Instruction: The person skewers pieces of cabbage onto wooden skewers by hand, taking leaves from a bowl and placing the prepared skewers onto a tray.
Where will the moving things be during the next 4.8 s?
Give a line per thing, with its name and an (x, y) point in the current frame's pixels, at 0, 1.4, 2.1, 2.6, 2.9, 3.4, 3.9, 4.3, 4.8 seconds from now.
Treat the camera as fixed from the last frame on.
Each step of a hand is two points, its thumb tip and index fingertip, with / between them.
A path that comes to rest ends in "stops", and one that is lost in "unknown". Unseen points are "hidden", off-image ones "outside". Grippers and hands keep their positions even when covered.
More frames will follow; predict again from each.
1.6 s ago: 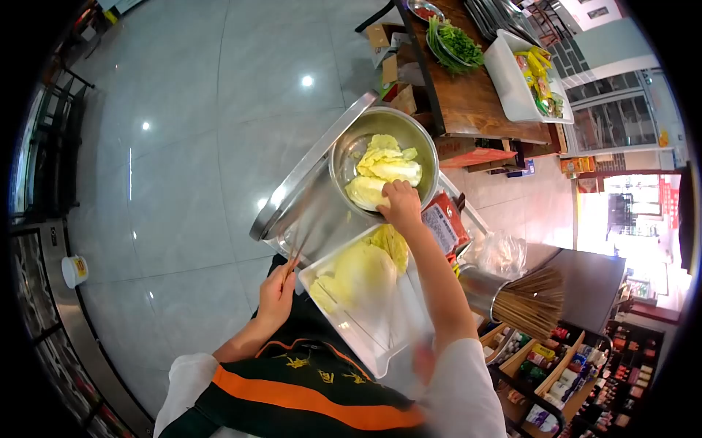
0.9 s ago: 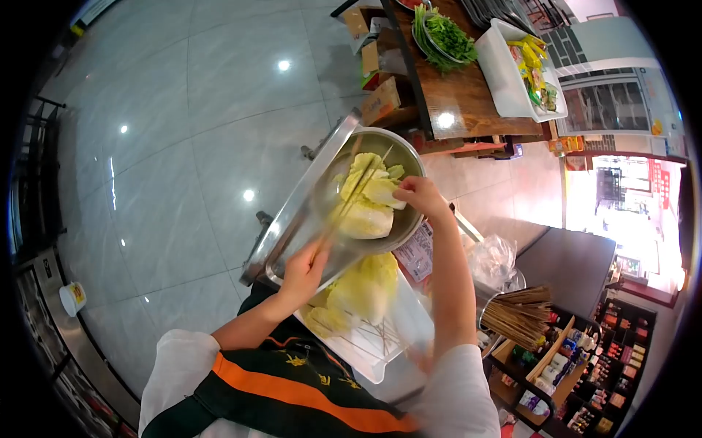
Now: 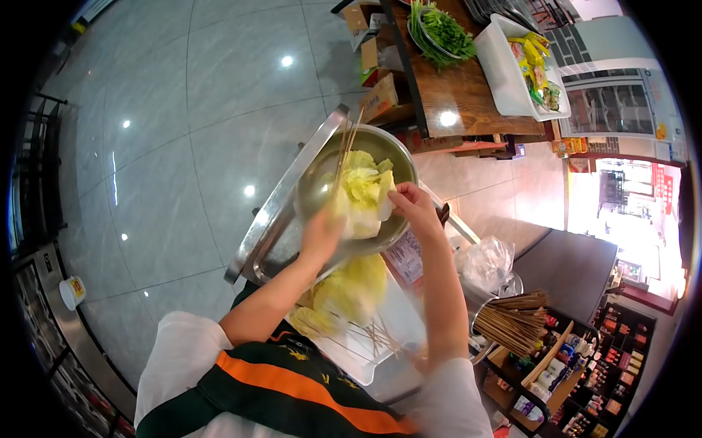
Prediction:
small bunch of wooden skewers: (341, 170) (337, 184) (336, 193) (355, 211) (342, 242) (326, 237) (333, 240) (347, 236) (345, 231)
pale yellow cabbage leaf: hidden hidden hidden (396, 203) (417, 197) (426, 209) (425, 219) (427, 223) (425, 215)
left hand: (341, 218)/(338, 210) (344, 230)/(342, 213) (355, 228)/(350, 217) (337, 252)/(342, 240) (310, 285)/(314, 276) (305, 280)/(302, 277) (315, 285)/(311, 284) (325, 287)/(321, 284) (326, 290)/(324, 287)
right hand: (391, 193)/(391, 194) (369, 206)/(376, 197) (371, 228)/(372, 219) (388, 213)/(386, 208) (414, 200)/(412, 194) (412, 213)/(418, 204) (410, 224)/(418, 215) (410, 226)/(421, 218) (427, 220)/(420, 211)

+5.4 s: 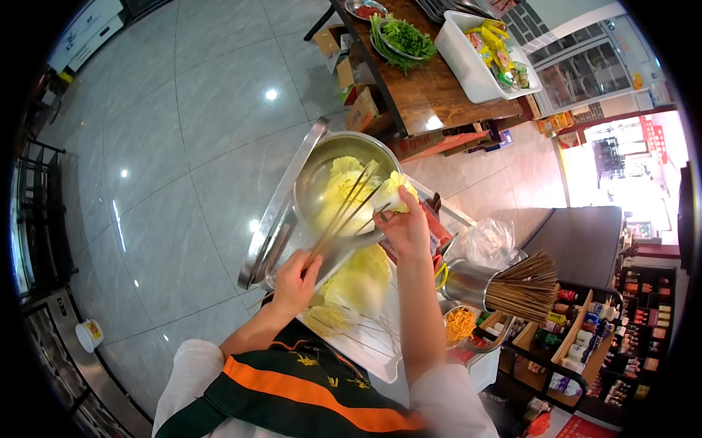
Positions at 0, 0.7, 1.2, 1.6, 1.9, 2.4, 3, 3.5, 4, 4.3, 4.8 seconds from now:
small bunch of wooden skewers: (338, 219) (341, 209) (280, 208) (307, 211) (285, 209) (301, 205) (332, 175) (349, 182) (342, 173) (346, 172) (345, 191)
napa cabbage head: (346, 218) (346, 218) (346, 218) (346, 218) (346, 218) (346, 218) (349, 199) (359, 215) (356, 219) (356, 221) (348, 219)
pale yellow cabbage leaf: (393, 194) (379, 206) (382, 266) (371, 265) (368, 264) (368, 264) hidden hidden hidden hidden hidden
pale yellow cabbage leaf: hidden hidden hidden hidden hidden hidden hidden (379, 195) (371, 200) (371, 198) (397, 190)
left hand: (320, 260)/(315, 258) (329, 257)/(330, 257) (283, 245)/(292, 242) (294, 254)/(297, 245) (282, 255)/(282, 247) (294, 253)/(291, 247) (355, 203)/(352, 200) (358, 218)/(361, 198) (355, 203)/(352, 190) (360, 204)/(355, 192) (327, 226)/(333, 219)
right hand: (402, 190)/(397, 185) (387, 207)/(379, 201) (397, 269)/(394, 260) (384, 279)/(393, 272) (372, 224)/(373, 217) (360, 177)/(351, 170) (358, 224)/(361, 217) (387, 191)/(371, 192) (372, 213)/(367, 203) (370, 212)/(370, 201) (389, 197)/(386, 188)

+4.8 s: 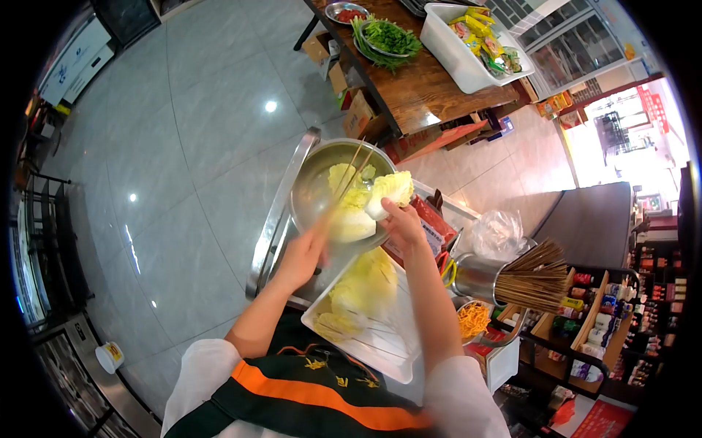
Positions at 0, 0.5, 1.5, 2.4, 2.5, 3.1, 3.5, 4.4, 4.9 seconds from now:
small bunch of wooden skewers: (338, 199) (335, 229) (332, 239) (336, 259) (338, 260) (340, 244) (338, 237) (305, 222) (276, 226)
pale yellow cabbage leaf: (392, 192) (404, 180) (416, 195) (407, 194) (405, 192) (394, 193) (395, 187) (392, 189) (375, 272)
left hand: (323, 235)/(330, 227) (311, 274)/(318, 261) (314, 284)/(320, 273) (314, 282)/(318, 271) (314, 285)/(320, 275) (312, 271)/(318, 263) (319, 267)/(322, 256) (309, 260)/(316, 253) (281, 259)/(289, 252)
right hand: (384, 200)/(381, 191) (395, 191)/(398, 178) (394, 213)/(402, 199) (407, 210)/(397, 201) (412, 204)/(398, 198) (401, 187)/(390, 184) (408, 193)/(395, 185) (404, 200)/(394, 192) (383, 310)/(389, 312)

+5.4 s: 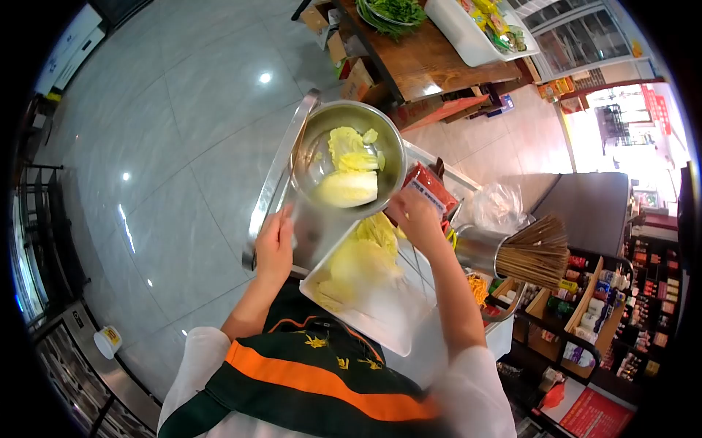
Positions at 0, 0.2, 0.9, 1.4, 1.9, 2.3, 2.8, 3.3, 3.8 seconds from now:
small bunch of wooden skewers: (287, 181) (288, 186) (325, 170) (332, 171) (333, 187) (333, 189) (332, 186) (296, 205) (295, 190)
small cabbage leaf piece: (358, 162) (355, 162) (355, 151) (352, 148) (355, 141) (356, 144) (352, 146) (353, 161) (349, 148)
left hand: (285, 222)/(287, 208) (287, 221)/(289, 208) (313, 205)/(315, 194) (317, 205)/(322, 197) (317, 222)/(318, 210) (319, 225)/(319, 216) (317, 221)/(316, 210) (293, 230)/(293, 221) (297, 221)/(299, 214)
right hand: (392, 207)/(394, 201) (367, 166)/(368, 155) (363, 152)/(361, 146) (374, 148)/(367, 141) (381, 144)/(374, 142) (375, 153)/(372, 149) (378, 158)/(372, 154) (376, 163)/(376, 157) (365, 148)/(362, 138)

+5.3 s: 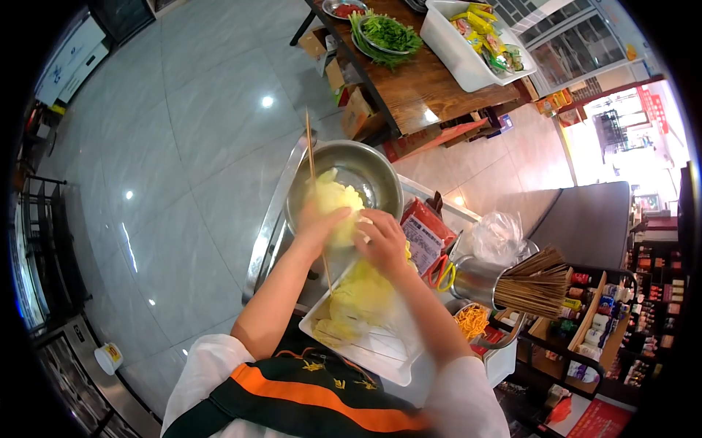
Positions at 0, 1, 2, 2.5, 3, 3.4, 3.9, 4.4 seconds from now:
small bunch of wooden skewers: (315, 197) (327, 179) (324, 233) (332, 238) (342, 242) (344, 239) (342, 236) (337, 236)
napa cabbage head: (338, 214) (331, 218) (343, 229) stops
large cabbage leaf: (341, 201) (351, 187) (384, 172) (389, 180) (392, 179) (390, 177) (377, 183) (375, 187)
left hand: (345, 208)/(334, 190) (341, 222)/(331, 215) (308, 266)/(310, 255) (326, 273)/(329, 266) (324, 275)/(327, 265) (321, 271)/(325, 258) stops
right hand: (362, 232)/(365, 222) (352, 214)/(348, 204) (377, 201)/(381, 186) (380, 209)/(383, 195) (396, 202)/(389, 192) (398, 192)/(389, 185) (387, 193)/(378, 184) (388, 193)/(382, 183)

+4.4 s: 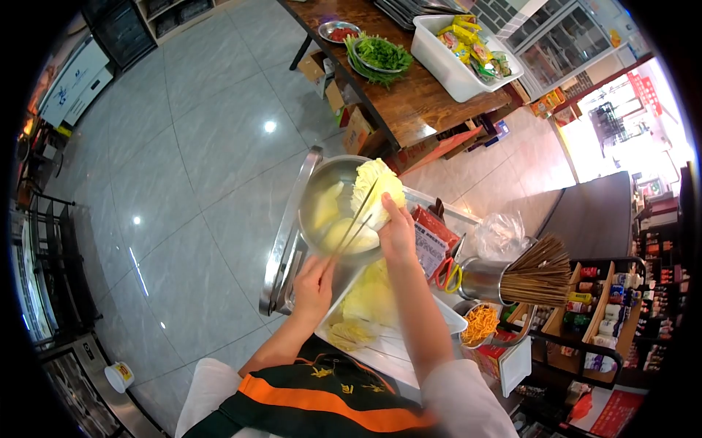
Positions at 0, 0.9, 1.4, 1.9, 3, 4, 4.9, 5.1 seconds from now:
small bunch of wooden skewers: (347, 237) (352, 239) (362, 245) (368, 245) (380, 251) (312, 247) (308, 251) (300, 251)
large cabbage leaf: (377, 192) (412, 172) (404, 184) (402, 198) (408, 226) (375, 299) stops
left hand: (332, 266)/(334, 258) (339, 274)/(339, 268) (350, 277)/(352, 267) (351, 274)/(355, 264) (385, 291)/(388, 282) (315, 283)/(322, 277) (306, 285)/(311, 278) (306, 284)/(308, 275)
right hand: (389, 196)/(384, 189) (401, 202)/(404, 191) (418, 197)/(413, 188) (422, 200)/(414, 192) (400, 273)/(397, 267) (425, 298)/(431, 294) (411, 344)/(413, 335) (410, 295)/(413, 287)

